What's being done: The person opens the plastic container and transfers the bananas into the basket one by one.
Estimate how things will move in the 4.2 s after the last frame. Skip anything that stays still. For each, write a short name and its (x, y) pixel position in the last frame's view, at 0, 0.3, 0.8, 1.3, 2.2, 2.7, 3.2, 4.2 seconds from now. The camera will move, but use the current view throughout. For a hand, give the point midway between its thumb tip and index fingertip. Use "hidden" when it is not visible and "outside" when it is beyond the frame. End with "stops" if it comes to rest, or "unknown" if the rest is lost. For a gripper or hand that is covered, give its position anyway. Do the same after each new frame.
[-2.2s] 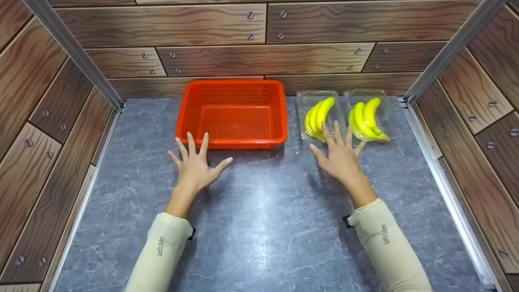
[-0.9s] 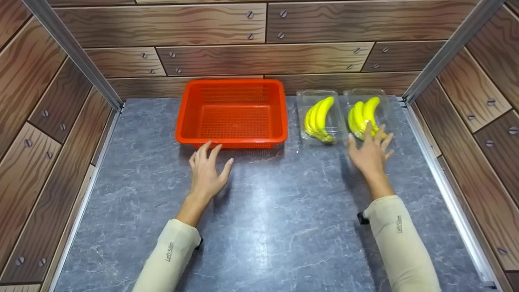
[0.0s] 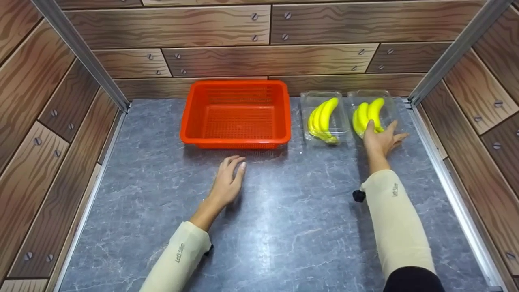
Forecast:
clear plastic clamshell container: (372, 116) (372, 116) (376, 122) (383, 133) (388, 147) (390, 157) (387, 162) (383, 168)
bunch of yellow bananas: (369, 117) (369, 117) (372, 124) (378, 137) (385, 149) (386, 160) (385, 166) (383, 171)
left hand: (253, 165) (255, 167) (258, 170) (262, 170) (323, 161) (362, 162) (372, 179) (375, 192)
right hand: (389, 125) (390, 126) (397, 133) (408, 144) (419, 154) (419, 162) (418, 166) (413, 159)

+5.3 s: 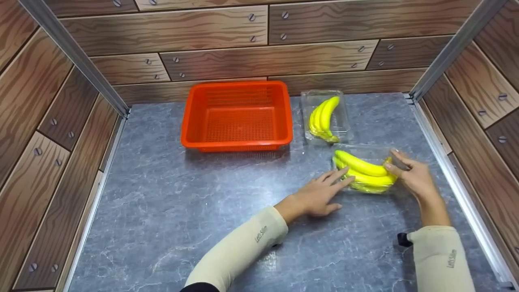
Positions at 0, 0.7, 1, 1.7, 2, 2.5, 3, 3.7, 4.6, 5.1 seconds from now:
clear plastic clamshell container: (364, 169) (348, 169) (337, 169) (318, 169) (312, 170) (309, 171) (310, 171) (302, 172) (293, 174) (296, 174)
bunch of yellow bananas: (364, 173) (348, 173) (337, 173) (318, 172) (311, 173) (311, 175) (312, 176) (306, 177) (298, 178) (298, 178)
left hand: (354, 194) (336, 193) (325, 193) (306, 191) (303, 187) (320, 180) (326, 175) (324, 176) (313, 177) unknown
right hand: (392, 160) (375, 161) (364, 161) (345, 159) (338, 159) (335, 161) (335, 161) (327, 162) (326, 168) (328, 177)

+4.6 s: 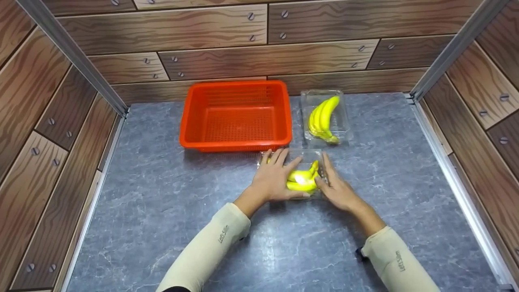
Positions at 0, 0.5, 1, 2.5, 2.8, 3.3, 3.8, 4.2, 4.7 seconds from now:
right hand: (325, 168) (328, 178) stops

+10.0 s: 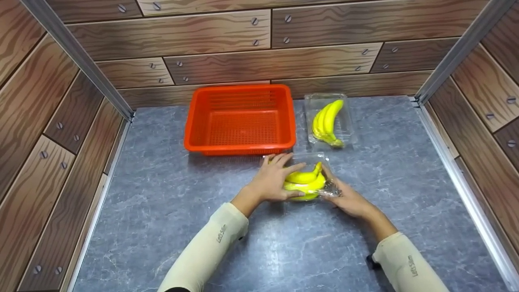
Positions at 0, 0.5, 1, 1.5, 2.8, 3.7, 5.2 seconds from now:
left hand: (311, 182) (311, 181) (311, 180) (311, 179) (311, 173) (312, 168) (312, 167)

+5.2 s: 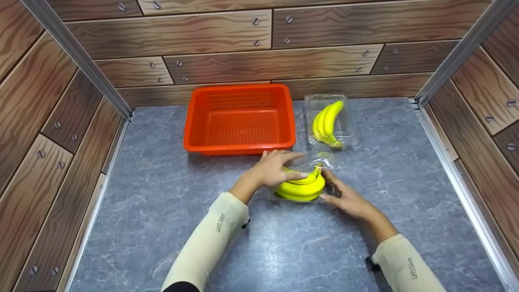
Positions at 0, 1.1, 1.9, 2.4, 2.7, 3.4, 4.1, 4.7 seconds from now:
left hand: (312, 168) (312, 169) (301, 143) (291, 130) (291, 132) (290, 133) (317, 183) (319, 199)

